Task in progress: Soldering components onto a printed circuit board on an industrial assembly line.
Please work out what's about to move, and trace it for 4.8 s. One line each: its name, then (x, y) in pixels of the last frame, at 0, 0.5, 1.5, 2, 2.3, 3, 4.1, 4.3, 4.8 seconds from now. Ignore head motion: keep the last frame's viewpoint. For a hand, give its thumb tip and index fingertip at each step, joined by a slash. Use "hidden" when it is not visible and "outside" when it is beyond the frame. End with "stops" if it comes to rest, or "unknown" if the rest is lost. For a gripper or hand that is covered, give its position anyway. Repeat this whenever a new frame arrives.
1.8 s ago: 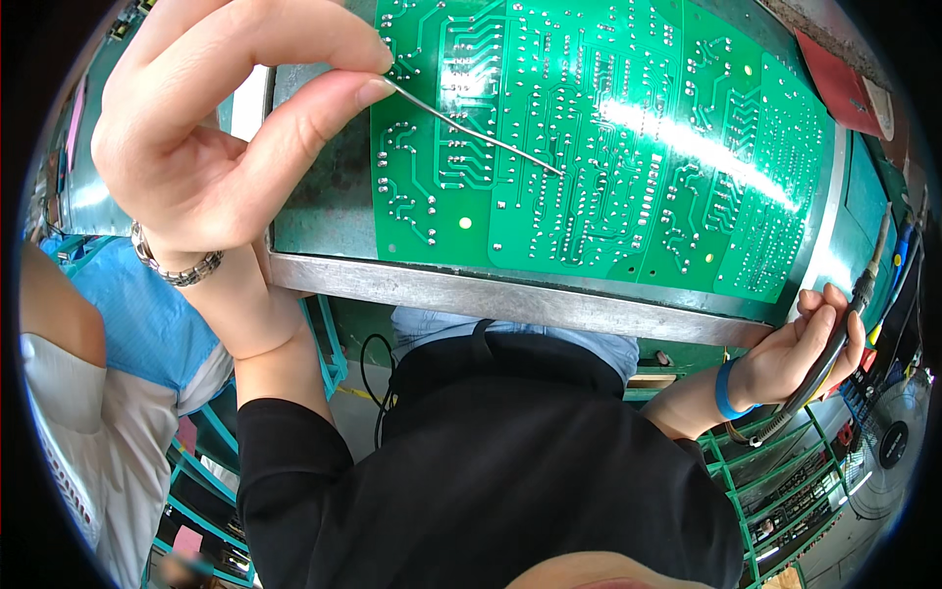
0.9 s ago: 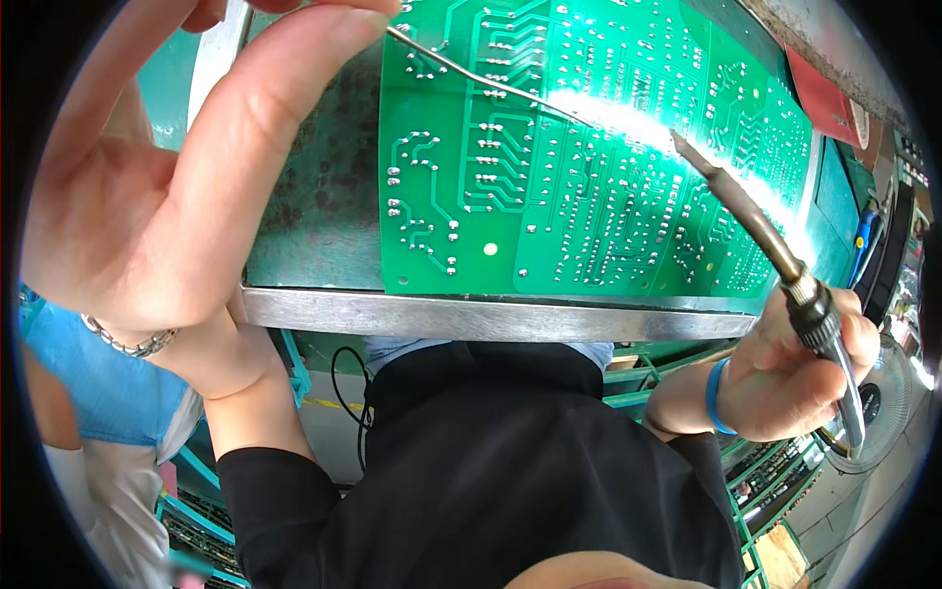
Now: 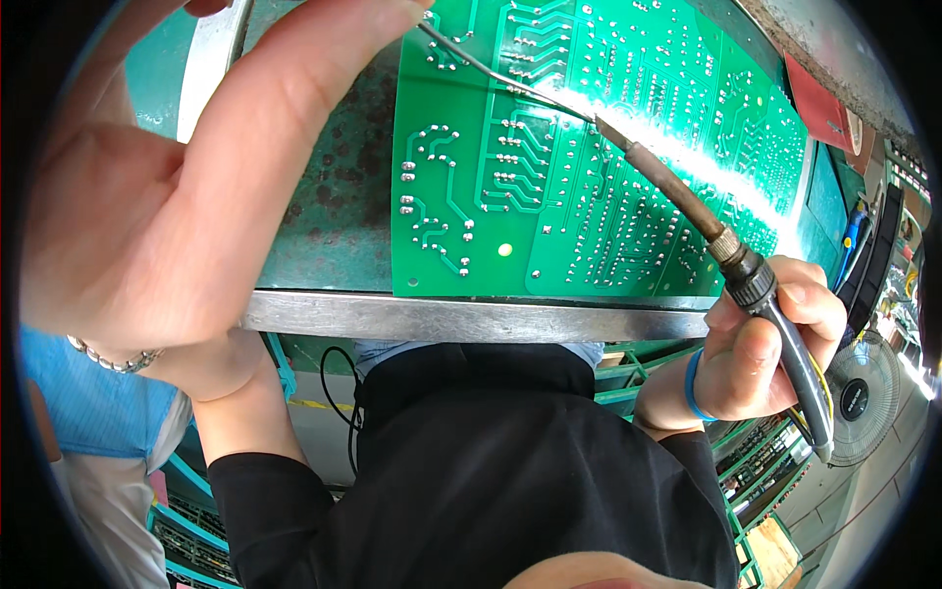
silver solder wire: (464, 56) (465, 55) outside (611, 31) outside outside (582, 11) (629, 45) (570, 60)
soldering iron with black handle: (740, 268) (737, 268) (849, 295) (842, 305) (866, 297) (862, 236) (864, 236) (873, 268) (846, 298)
left hand: (343, 1)/outside (327, 3)/outside outside (553, 7)/(538, 1) outside outside outside outside (477, 57)/(528, 41)
right hand: (750, 338)/(794, 291) (740, 330)/(789, 288) (857, 255)/(875, 255) (866, 240)/(873, 233) (871, 288)/(873, 255) (859, 188)/(860, 197) (860, 195)/(858, 205) (869, 257)/(873, 254) (847, 317)/(839, 308)

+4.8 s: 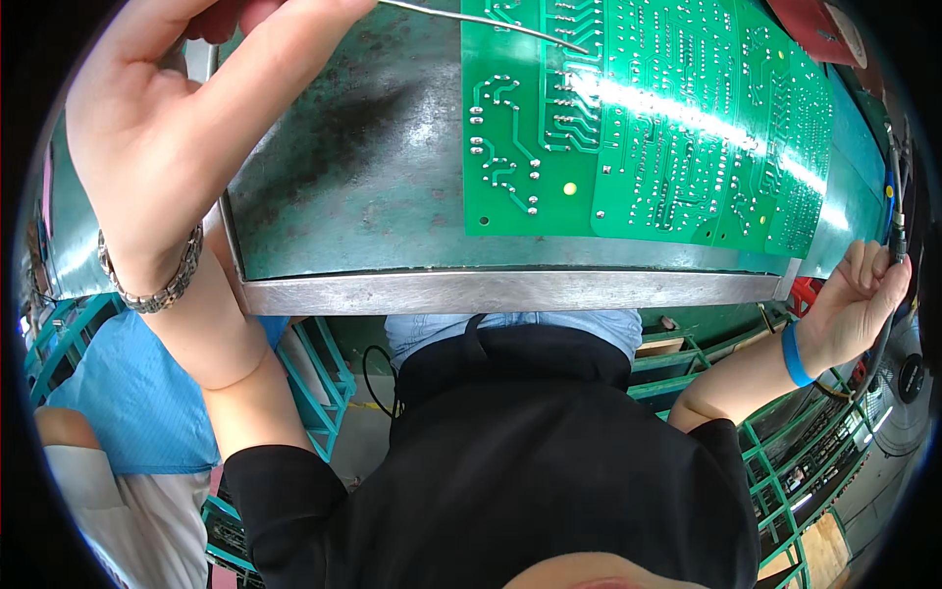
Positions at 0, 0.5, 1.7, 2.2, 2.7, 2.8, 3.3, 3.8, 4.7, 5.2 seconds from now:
silver solder wire: (427, 12) (422, 33) (440, 98) (434, 58) (429, 18) (419, 1) outside outside outside outside
soldering iron with black handle: (898, 250) (874, 234) (874, 233) (874, 238) (874, 238) (874, 239) (874, 236) (875, 236) (873, 242) (874, 245)
left hand: (343, 46)/(363, 15) (354, 63)/(368, 29) (351, 77)/(341, 44) (351, 58)/(335, 24) (356, 20)/outside (348, 7)/outside outside outside outside outside
right hand: (901, 275)/(891, 264) (881, 259)/(860, 279) (878, 263)/(860, 277) (879, 265)/(863, 281) (880, 268)/(866, 279) (880, 268)/(866, 277) (880, 265)/(863, 285) (878, 267)/(864, 278) (877, 273)/(867, 276) (877, 274)/(869, 271)

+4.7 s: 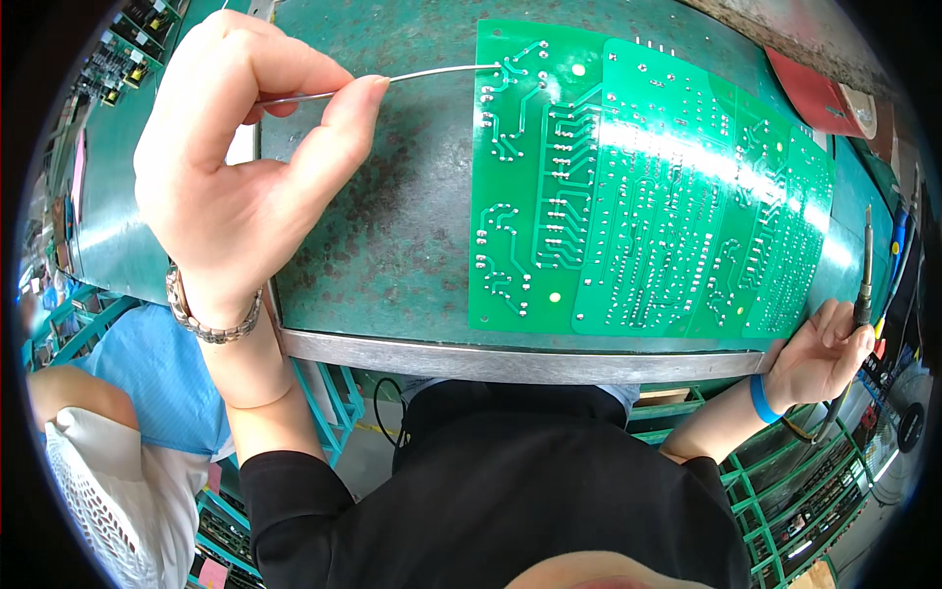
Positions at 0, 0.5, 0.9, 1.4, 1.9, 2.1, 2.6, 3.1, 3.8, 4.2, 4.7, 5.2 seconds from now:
silver solder wire: (415, 75) (407, 72) (403, 75) (449, 112) (445, 94) (459, 103) (490, 101) (489, 131) (500, 178) (513, 218) (518, 242) (516, 261)
left hand: (365, 80)/(346, 74) (355, 78)/(331, 82) (359, 79)/(327, 80) (394, 125)/(407, 89) (388, 109)/(400, 72) (391, 110)/(415, 79) (403, 102)/(443, 73) (406, 121)/(449, 98) (423, 160)/(456, 144) (442, 208)/(475, 191) (454, 232)/(486, 215) (455, 260)/(491, 237)

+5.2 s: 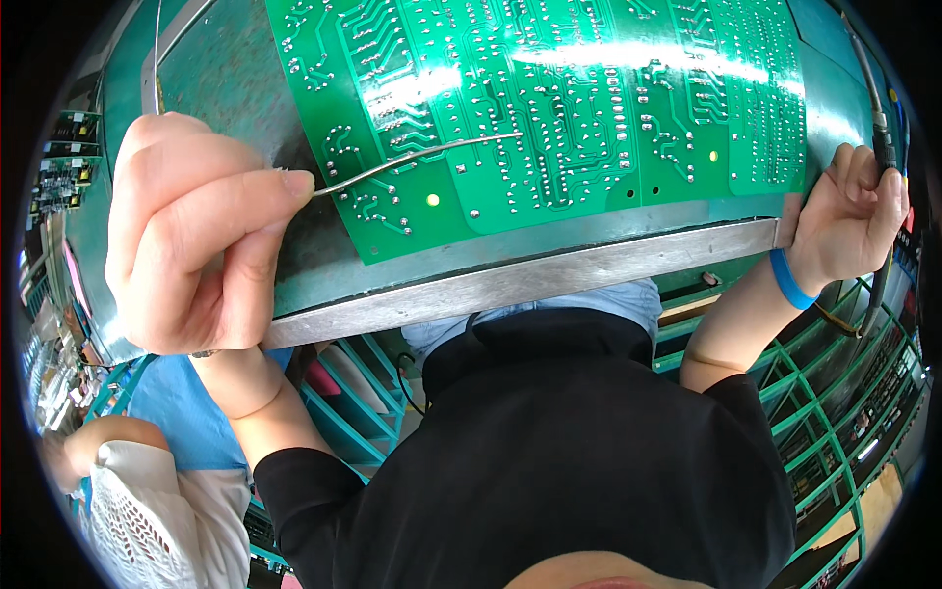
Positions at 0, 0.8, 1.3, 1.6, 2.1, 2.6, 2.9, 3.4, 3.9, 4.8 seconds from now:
silver solder wire: (356, 178) (360, 180) (403, 178) (410, 182) (412, 160) (366, 131) (339, 106) (307, 84) (285, 59) (273, 49)
soldering iron with black handle: (885, 149) (883, 156) (885, 161) (883, 158) (883, 162) stops
left hand: (308, 203)/(292, 165) (309, 204)/(297, 171) (340, 199)/(345, 169) (350, 211)/(354, 178) (356, 179)/(359, 149) (317, 147)/(305, 113) (284, 127)/(272, 92) (244, 108)/(235, 75) (219, 94)/(213, 65) (213, 90)/(203, 65)
right hand: (896, 185)/(872, 196) (894, 196)/(879, 175) (894, 202)/(888, 180) (893, 198)/(886, 178) (892, 202)/(888, 181) (895, 198)/(871, 217) (896, 202)/(882, 203) (899, 207)/(882, 204) (896, 203)/(880, 214) (896, 204)/(881, 213)

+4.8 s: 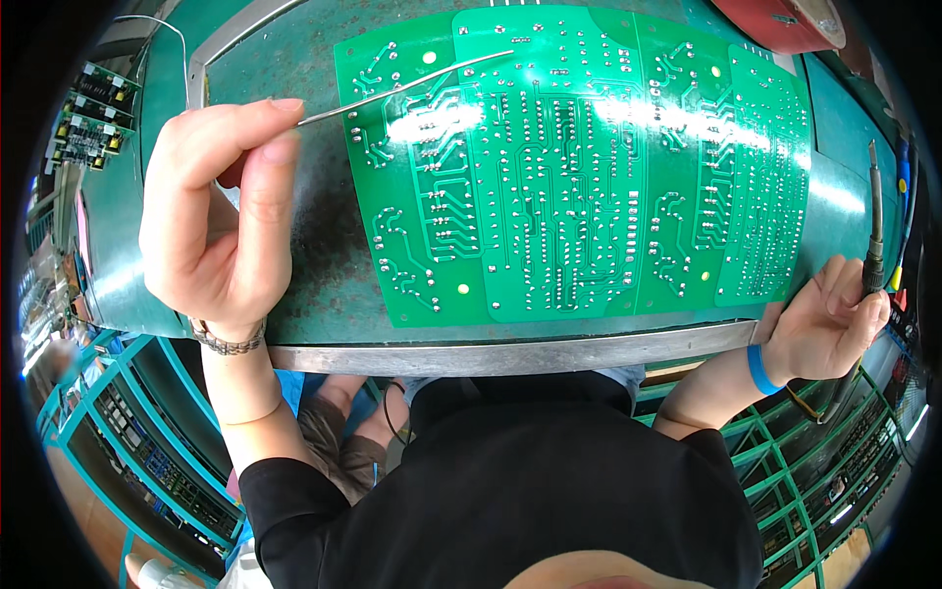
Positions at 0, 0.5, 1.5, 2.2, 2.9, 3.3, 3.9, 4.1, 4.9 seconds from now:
silver solder wire: (343, 109) (328, 106) (249, 81) (253, 72) (248, 67) (257, 65) (259, 63) (194, 46) (194, 46)
soldering iron with black handle: (873, 272) (872, 273) (870, 273) (870, 269) (866, 260) (866, 261) (866, 261) (866, 260) (856, 301)
large green circuit board: (615, 169) (615, 169) (615, 169) (615, 169) (615, 169) (615, 169) (615, 169) (650, 177) (617, 176)
left hand: (278, 132)/(274, 108) (261, 131)/(256, 103) (217, 108)/(218, 77) (238, 93)/(241, 66) (242, 83)/(245, 63) (263, 81)/(265, 60) (283, 89)/(281, 36) (299, 100)/(316, 26) (304, 93)/(322, 24)
right hand: (876, 305)/(859, 313) (875, 307)/(861, 310) (873, 307)/(868, 298) (872, 307)/(874, 287) (865, 300)/(878, 279) (863, 301)/(879, 282) (865, 300)/(879, 279) (862, 301)/(878, 281) (852, 287)/(862, 254)

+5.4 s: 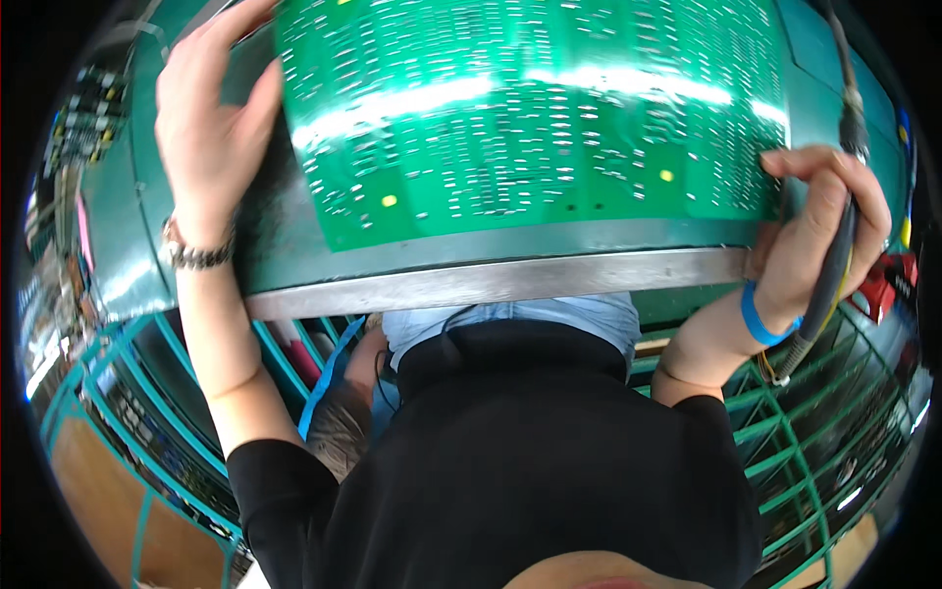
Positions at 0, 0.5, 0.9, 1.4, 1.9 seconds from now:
large green circuit board: (552, 106) (577, 96) (581, 97) (578, 79) outside
left hand: (268, 52)/outside (290, 51)/(259, 13) (298, 56)/(296, 1) (286, 97)/(326, 57) (205, 110)/(193, 90)
right hand: (828, 171)/(842, 150) (832, 173)/(843, 149) (842, 164)/(853, 146) (825, 134)/(834, 119) unknown

